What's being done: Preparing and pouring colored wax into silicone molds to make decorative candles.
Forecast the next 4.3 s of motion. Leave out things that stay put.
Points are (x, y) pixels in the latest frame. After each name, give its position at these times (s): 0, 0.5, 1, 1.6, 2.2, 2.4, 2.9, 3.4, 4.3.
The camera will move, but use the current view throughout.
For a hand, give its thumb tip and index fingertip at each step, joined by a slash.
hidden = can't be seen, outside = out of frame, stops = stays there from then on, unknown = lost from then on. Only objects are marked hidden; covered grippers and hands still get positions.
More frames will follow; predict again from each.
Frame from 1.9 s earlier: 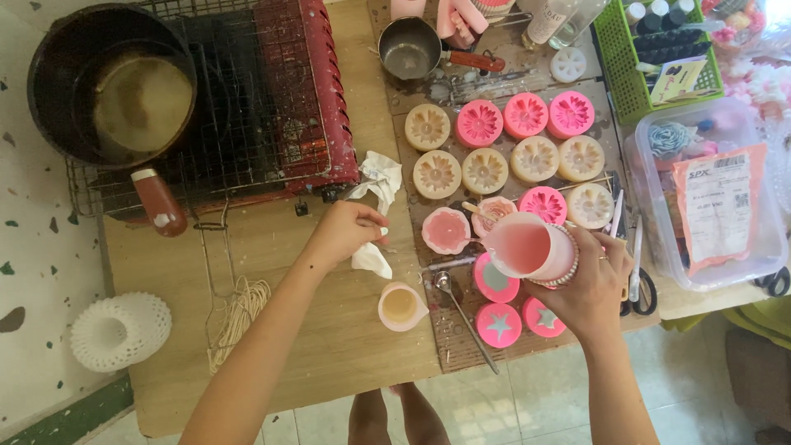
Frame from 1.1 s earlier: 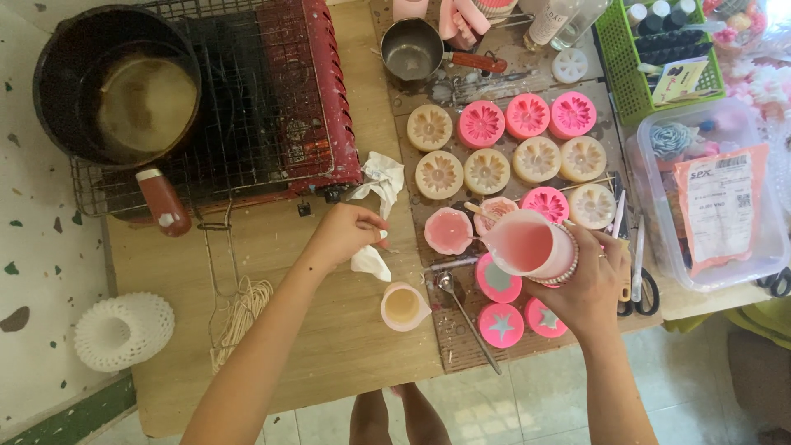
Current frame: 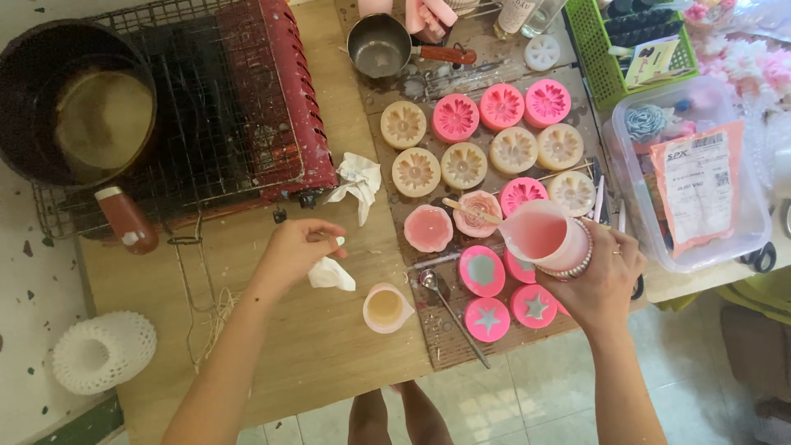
translucent silicone pouring cup of pink wax: (541, 234) (544, 232) (607, 243) (662, 276) (651, 272) (646, 272) (625, 261) (565, 245) (553, 237)
white ribbed cup: (573, 253) (576, 254) (597, 280) (643, 311) (635, 307) (633, 306) (620, 297) (593, 271) (587, 259)
folded white tissue: (330, 274) (327, 275) (412, 223) (448, 217) (448, 214) (449, 213) (456, 196) (381, 246) (280, 334)
wooden wick-holder stick: (475, 213) (475, 213) (490, 216) (491, 223) (487, 225) (486, 221) (481, 213) stops
left hand: (337, 241)/(343, 234) (336, 239)/(343, 232) (440, 194)/(450, 189) (474, 185)/(475, 185) (467, 194)/(476, 190) (468, 193)/(477, 189) (480, 176)/(487, 165) (405, 199)/(411, 162) (287, 298)/(281, 257)
right hand: (537, 268)/(583, 223) (540, 268)/(586, 223) (554, 276)/(615, 233) (602, 301)/(653, 265) (596, 298)/(667, 260) (593, 298)/(663, 262) (583, 291)/(649, 259) (549, 283)/(605, 230) (545, 280)/(600, 226)

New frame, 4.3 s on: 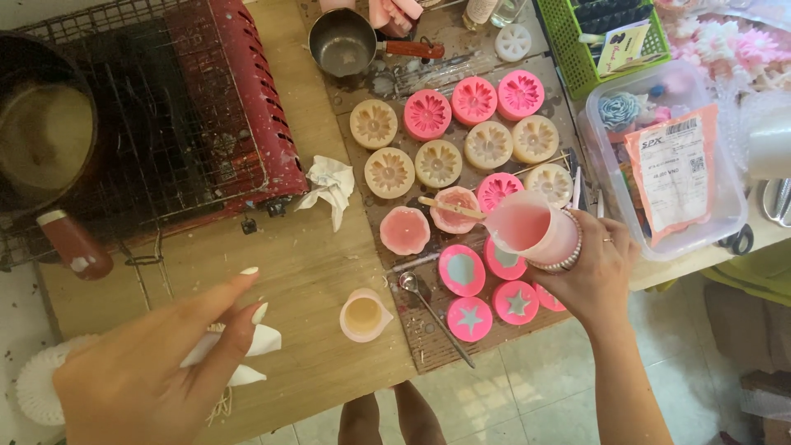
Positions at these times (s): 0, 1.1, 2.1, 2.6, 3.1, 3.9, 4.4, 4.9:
translucent silicone pouring cup of pink wax: (528, 226) (525, 223) (547, 214) (557, 205) (518, 245) (300, 264) stops
white ribbed cup: (562, 246) (562, 243) (557, 248) (563, 240) (519, 284) (317, 267) (322, 254) (322, 254)
folded white tissue: (245, 350) (237, 351) (236, 353) (262, 355) (262, 369) (320, 337) (285, 371) (282, 389)
left hand: (251, 312)/(241, 270) (243, 312)/(231, 275) (243, 314)/(230, 277) (275, 311)/(268, 274) (260, 317)/(257, 280) (306, 307)/(298, 280) (264, 339)/(252, 300) (262, 349)/(261, 310)
right hand: (523, 270)/(572, 212) (530, 266)/(570, 211) (521, 257)/(572, 206) (526, 250)/(579, 199) (480, 285)/(519, 222) (334, 288)/(303, 238) (389, 244)/(374, 199) (447, 235)/(438, 177)

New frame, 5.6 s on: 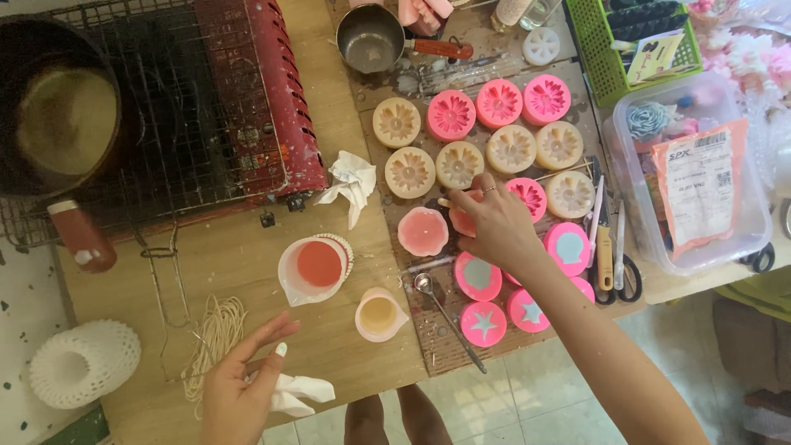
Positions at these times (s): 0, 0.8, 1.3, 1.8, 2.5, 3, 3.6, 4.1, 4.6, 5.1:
translucent silicone pouring cup of pink wax: (313, 269) (313, 269) (313, 269) (313, 269) (313, 269) (312, 281) (344, 274) (549, 270) (549, 269) (541, 265)
folded white tissue: (298, 393) (300, 392) (300, 390) (298, 391) (332, 364) (340, 325) stops
wooden wick-holder stick: (462, 209) (464, 211) (466, 212) (477, 220) stops
left hand: (280, 353)/(283, 316) (281, 352)/(285, 316) (281, 348)/(285, 315) (280, 350)/(282, 315) (321, 328)/(310, 302) (350, 292)/(304, 256) (347, 288)/(308, 253) (344, 294)/(304, 254) stops
right hand: (466, 243)/(453, 194) (468, 243)/(454, 199) (468, 244)/(456, 201) (475, 248)/(474, 189) (430, 248)/(415, 228) (345, 261)/(324, 253) (400, 255)/(386, 246) (604, 279)/(609, 270) (593, 274)/(599, 267) (581, 265)/(588, 260)

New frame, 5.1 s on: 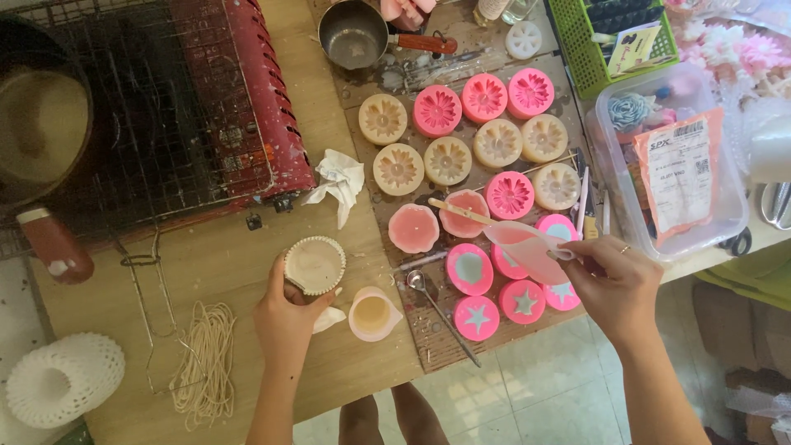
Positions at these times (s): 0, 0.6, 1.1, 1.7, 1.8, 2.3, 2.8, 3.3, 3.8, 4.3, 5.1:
translucent silicone pouring cup of pink wax: (525, 250) (528, 246) (538, 241) (491, 252) (487, 253) (471, 253) (495, 239) (513, 243) (517, 242) (548, 230) (312, 269)
white ribbed cup: (314, 266) (314, 265) (313, 266) (315, 264) (316, 265) (316, 267) (316, 265) (314, 265) (313, 264) (331, 261) (331, 261)
folded white tissue: (329, 319) (329, 318) (328, 319) (330, 317) (330, 318) (331, 319) (331, 317) (331, 317) (330, 316) (323, 329) (346, 379)
left hand: (333, 294)/(289, 253) (334, 293)/(288, 253) (332, 294)/(286, 254) (337, 292)/(289, 252) (337, 293)/(289, 253) (337, 292)/(291, 255) (336, 292)/(289, 254) (336, 292)/(290, 253) (336, 292)/(289, 253) (336, 307)/(284, 246) (329, 340)/(291, 290)
right hand: (563, 249)/(569, 243) (568, 248)/(573, 241) (579, 250)/(591, 246) (538, 252)/(541, 246) (532, 251)/(538, 244) (513, 245)/(520, 239) (540, 239)/(547, 233) (555, 241)/(561, 234) (560, 239)/(566, 235) (593, 232)/(609, 234) (357, 250)/(370, 241)

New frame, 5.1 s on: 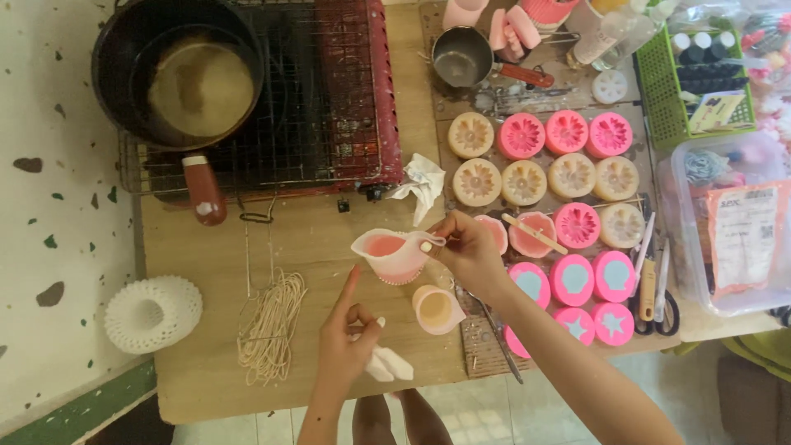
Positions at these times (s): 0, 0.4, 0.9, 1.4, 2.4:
translucent silicone pouring cup of pink wax: (393, 253) (392, 256) (419, 255) stops
folded white tissue: (388, 365) (397, 357) (415, 367) (432, 377) (616, 399)
clear plastic dropper: (746, 62) (746, 62) (746, 88) (745, 107) outside
left hand: (379, 324)/(355, 270) (387, 321)/(364, 272) (281, 353)/(288, 333) (409, 344)/(406, 331) (604, 306)/(594, 278)
right hand: (425, 247)/(440, 242) (421, 261)/(428, 252) (702, 238)/(710, 214) (752, 107)/(753, 100) outside

